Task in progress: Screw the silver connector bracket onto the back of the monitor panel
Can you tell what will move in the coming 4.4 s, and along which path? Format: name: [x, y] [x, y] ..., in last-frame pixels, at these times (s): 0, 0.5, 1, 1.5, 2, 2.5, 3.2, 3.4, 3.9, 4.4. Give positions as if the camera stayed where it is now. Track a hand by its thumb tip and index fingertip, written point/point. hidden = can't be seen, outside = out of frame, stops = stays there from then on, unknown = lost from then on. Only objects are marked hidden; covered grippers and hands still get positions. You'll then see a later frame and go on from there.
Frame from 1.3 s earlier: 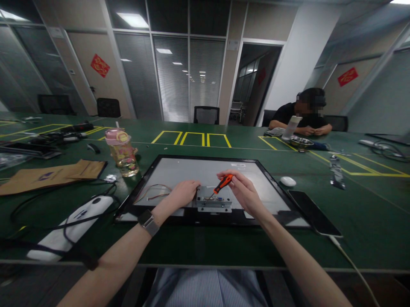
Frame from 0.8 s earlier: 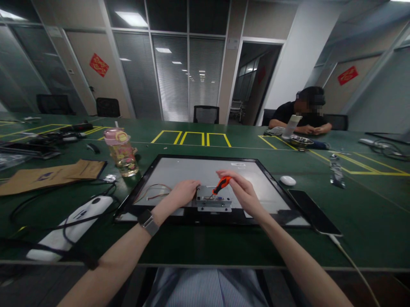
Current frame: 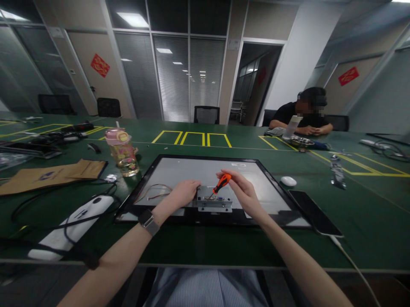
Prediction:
orange and black screwdriver: [218, 187] [219, 186] [219, 187] [229, 181] [235, 185] stops
right hand: [230, 181]/[222, 172] [229, 181]/[221, 172] [228, 184]/[220, 176] [240, 176]/[239, 162] [234, 180]/[237, 169] [232, 181]/[234, 170] [234, 180]/[232, 172] [237, 177]/[234, 168] [234, 179]/[232, 170] [232, 178]/[232, 167]

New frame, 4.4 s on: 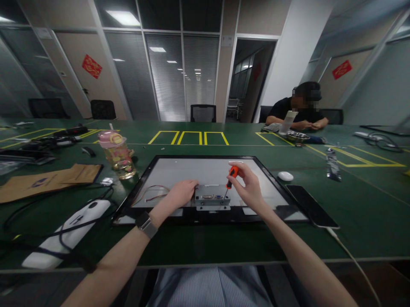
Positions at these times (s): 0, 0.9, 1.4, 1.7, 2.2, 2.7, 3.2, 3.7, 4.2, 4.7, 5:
left hand: [193, 188]/[198, 186] [193, 188]/[198, 186] [193, 187]/[198, 185] [200, 194]/[201, 194] [201, 203]/[205, 207] [204, 200]/[203, 200] [199, 203]/[202, 203] [202, 201]/[204, 203] [202, 203]/[205, 206] [200, 204]/[201, 207] [199, 203]/[200, 208]

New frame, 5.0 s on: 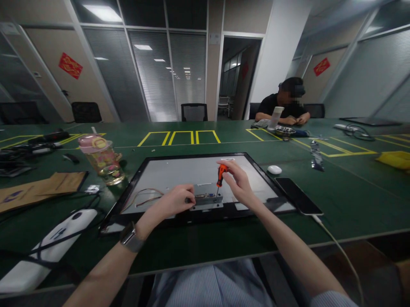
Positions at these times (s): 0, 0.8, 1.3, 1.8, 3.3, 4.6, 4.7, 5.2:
left hand: [193, 203]/[194, 208] [191, 185]/[193, 185] [194, 189]/[194, 183] [195, 190]/[196, 184] [192, 187]/[192, 186] [197, 193]/[196, 185] stops

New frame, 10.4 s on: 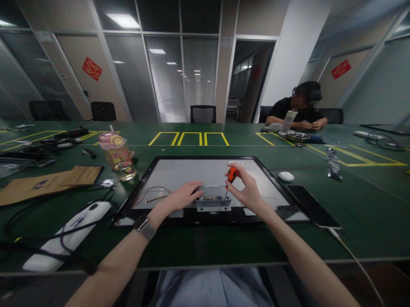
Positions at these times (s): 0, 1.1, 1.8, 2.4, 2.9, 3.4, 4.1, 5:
right hand: [228, 181]/[227, 166] [227, 180]/[227, 166] [229, 178]/[229, 167] [233, 179]/[229, 168] [232, 178]/[229, 168] [230, 177]/[228, 168] [238, 176]/[233, 167] [234, 178]/[229, 168]

